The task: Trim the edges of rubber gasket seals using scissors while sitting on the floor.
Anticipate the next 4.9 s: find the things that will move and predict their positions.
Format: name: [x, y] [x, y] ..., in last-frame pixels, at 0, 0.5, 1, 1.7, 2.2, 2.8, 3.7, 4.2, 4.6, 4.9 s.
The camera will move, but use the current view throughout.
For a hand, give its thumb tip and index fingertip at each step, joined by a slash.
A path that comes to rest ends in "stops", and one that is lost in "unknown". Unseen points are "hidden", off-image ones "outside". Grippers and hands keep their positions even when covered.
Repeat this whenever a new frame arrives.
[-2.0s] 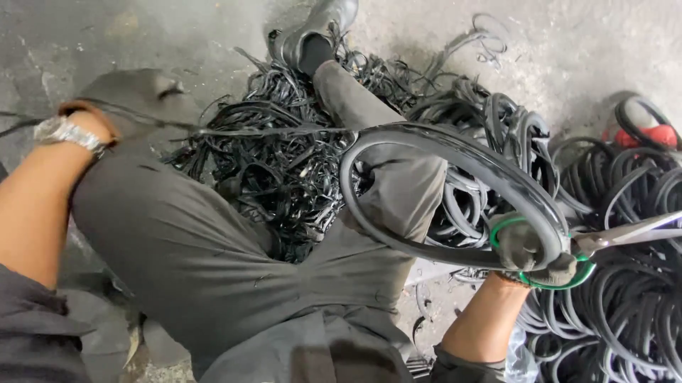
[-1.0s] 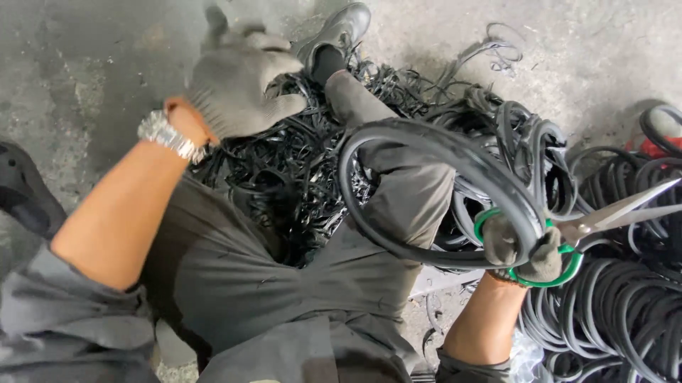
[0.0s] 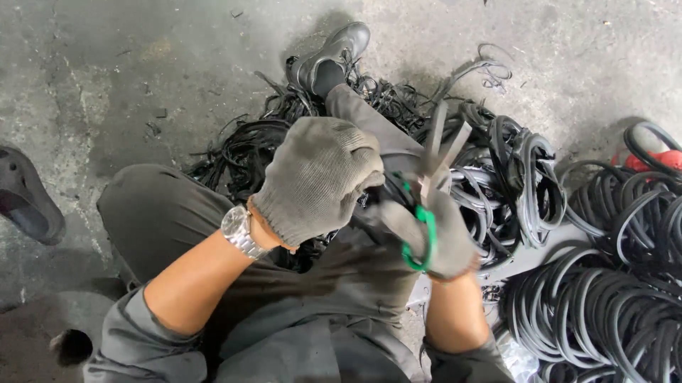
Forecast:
green-handled scissors: [428, 186] [423, 219] [515, 253] [503, 249] [527, 258] [614, 277] [623, 261] [632, 268] [606, 261] [485, 227]
black rubber gasket ring: [386, 202] [347, 182] [409, 201] [400, 218] [411, 212] [501, 205] [497, 190] [505, 198] [478, 184] [360, 155]
long black rubber strip: hidden [283, 83] [241, 107] [134, 165] stops
fine rubber thread: hidden hidden hidden hidden [272, 135] [238, 130] hidden hidden hidden hidden
left hand: [374, 168]/[368, 171] [277, 81]/[283, 82] [209, 80]/[194, 77] [372, 191]/[372, 171] [273, 91]/[273, 107] [240, 81]/[219, 94] [360, 161]/[358, 141] [229, 145]/[234, 133] [284, 81]/[274, 94] [283, 124]/[333, 144]
right hand: [392, 222]/[385, 191] [384, 224]/[382, 212] [482, 272]/[457, 244] [461, 281]/[442, 264] [554, 275]/[525, 257] [602, 296]/[573, 281] [587, 278]/[576, 277] [606, 298]/[581, 288] [591, 285]/[555, 276] [468, 268]/[458, 265]

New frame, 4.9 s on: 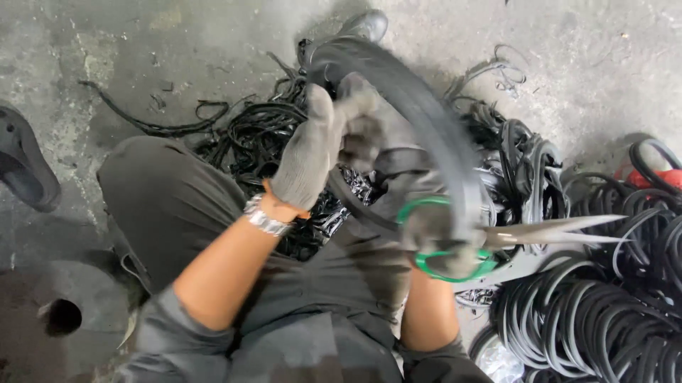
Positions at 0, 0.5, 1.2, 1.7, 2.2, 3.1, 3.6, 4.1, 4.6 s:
green-handled scissors: [501, 235] [408, 226] [409, 236] [380, 256] [370, 248] [375, 242] [366, 240] [364, 236] [396, 228]
black rubber gasket ring: [392, 144] [323, 163] [297, 140] [293, 150] [282, 149] [278, 152] [281, 151] [274, 151] [280, 153]
left hand: [326, 99]/[368, 128] [260, 114]/[300, 75] [249, 115]/[294, 74] [237, 124]/[274, 81] [219, 130]/[257, 102] [212, 129]/[261, 131] [217, 130]/[274, 137] [210, 130]/[277, 147] [216, 127]/[276, 145]
right hand: [478, 273]/[466, 269] [382, 241]/[389, 229] [402, 248]/[419, 232] [380, 270]/[398, 241] [364, 268]/[392, 236] [373, 261]/[392, 230] [362, 261]/[385, 227] [359, 260]/[386, 226] [381, 245]/[392, 223]

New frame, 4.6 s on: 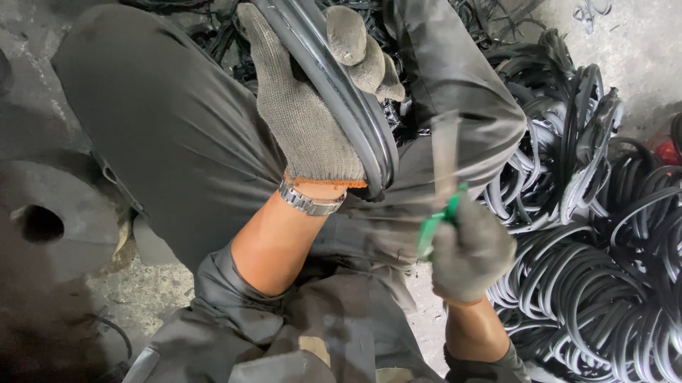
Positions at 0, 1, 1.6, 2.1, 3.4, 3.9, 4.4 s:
green-handled scissors: [444, 197] [416, 216] [418, 213] [412, 208] [415, 203] [412, 201] [411, 196]
left hand: [238, 27]/[331, 72] [250, 25]/[345, 53] [259, 35]/[349, 43] [256, 37]/[357, 82] [266, 53]/[364, 53] [267, 34]/[378, 26] [270, 45]/[374, 70]
right hand: [422, 214]/[440, 190] [412, 237]/[443, 210] [415, 233]/[446, 210] [412, 230]/[442, 204] [408, 228]/[445, 199] [404, 227]/[433, 200] [401, 222]/[439, 191]

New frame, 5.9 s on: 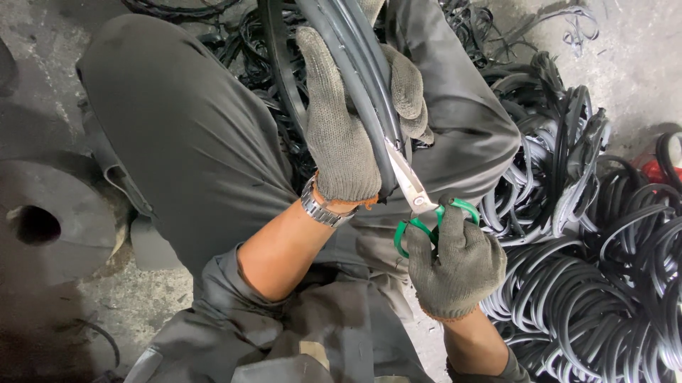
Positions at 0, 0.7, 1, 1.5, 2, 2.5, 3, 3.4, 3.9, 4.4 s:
green-handled scissors: [420, 201] [422, 194] [424, 192] [519, 128] [448, 180] [447, 181] [438, 208] [408, 197] [400, 206] [391, 194]
black rubber gasket ring: [346, 80] [346, 80] [347, 80] [361, 81] [383, 84] [363, 88] [332, 73] [324, 70] [338, 71] [332, 74]
left hand: [300, 51]/[397, 89] [309, 52]/[406, 92] [313, 57]/[407, 99] [325, 48]/[408, 10] [327, 53]/[410, 15] [305, 38]/[374, 45] [260, 36]/[352, 55] [255, 38]/[348, 56] [263, 172]/[313, 177] [223, 216]/[272, 218]
right hand: [412, 225]/[449, 200] [413, 220]/[455, 196] [415, 221]/[456, 191] [540, 169]/[490, 148] [396, 207]/[431, 180] [402, 214]/[416, 186] [403, 214]/[424, 190] [400, 222]/[421, 198] [391, 226]/[426, 203] [380, 220]/[420, 190]

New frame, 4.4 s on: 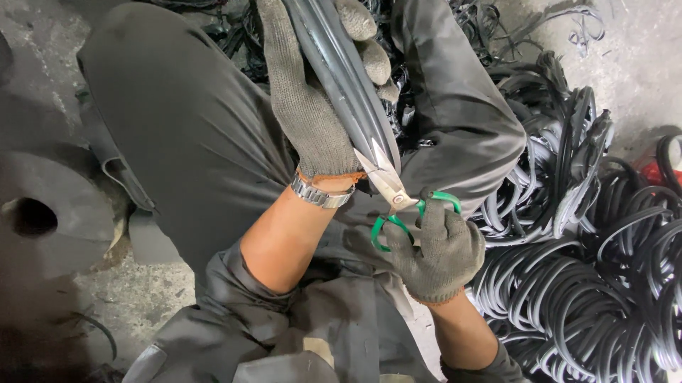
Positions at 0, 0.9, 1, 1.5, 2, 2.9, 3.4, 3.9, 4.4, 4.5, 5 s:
green-handled scissors: [399, 199] [405, 206] [404, 208] [405, 197] [411, 195] [417, 202] [515, 182] [438, 158] [418, 170] [434, 169] [411, 225]
black rubber gasket ring: [341, 77] [338, 78] [339, 81] [338, 82] [337, 83] [332, 76] [340, 76] [357, 82] [342, 83] [335, 80] [332, 76]
left hand: [228, 218]/[277, 220] [275, 41]/[362, 57] [278, 37]/[365, 54] [280, 38]/[361, 46] [284, 37]/[360, 42] [291, 37]/[355, 27] [306, 38]/[373, 42] [310, 47]/[398, 54] [308, 39]/[369, 63] [282, 25]/[366, 51] [273, 30]/[350, 47]
right hand: [387, 225]/[429, 195] [403, 233]/[408, 205] [401, 232]/[417, 202] [396, 225]/[437, 191] [402, 219]/[445, 189] [412, 227]/[444, 202] [456, 217]/[466, 185] [392, 198]/[431, 158] [392, 208]/[409, 175] [407, 205]/[424, 174] [406, 244]/[426, 223]

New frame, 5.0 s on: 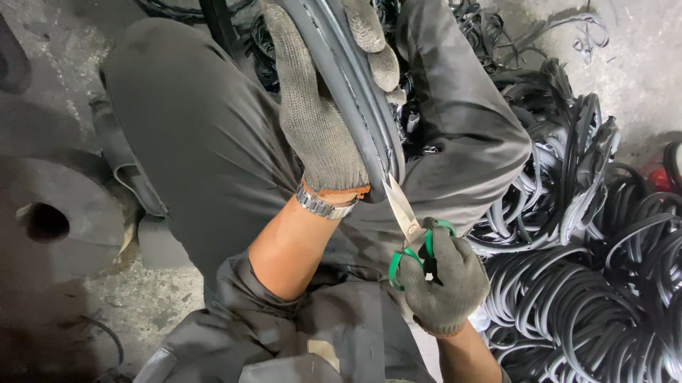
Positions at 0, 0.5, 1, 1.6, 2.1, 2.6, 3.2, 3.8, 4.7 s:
green-handled scissors: [412, 230] [412, 222] [411, 217] [411, 215] [413, 212] [416, 206] [420, 199] [450, 178] [422, 189]
black rubber gasket ring: [336, 83] [331, 83] [331, 83] [331, 84] [332, 81] [337, 73] [336, 73] [340, 79] [361, 70]
left hand: [277, 37]/[354, 54] [271, 39]/[336, 36] [270, 39]/[348, 45] [279, 43]/[343, 31] [289, 42]/[348, 29] [310, 67]/[361, 58] [317, 45]/[381, 45] [348, 60]/[404, 47] [373, 73]/[415, 38]
right hand: [408, 249]/[428, 228] [406, 244]/[436, 218] [408, 240]/[439, 211] [405, 242]/[440, 210] [397, 246]/[427, 219] [403, 240]/[442, 214] [409, 229]/[450, 200] [426, 200]/[458, 171] [403, 224]/[455, 196]

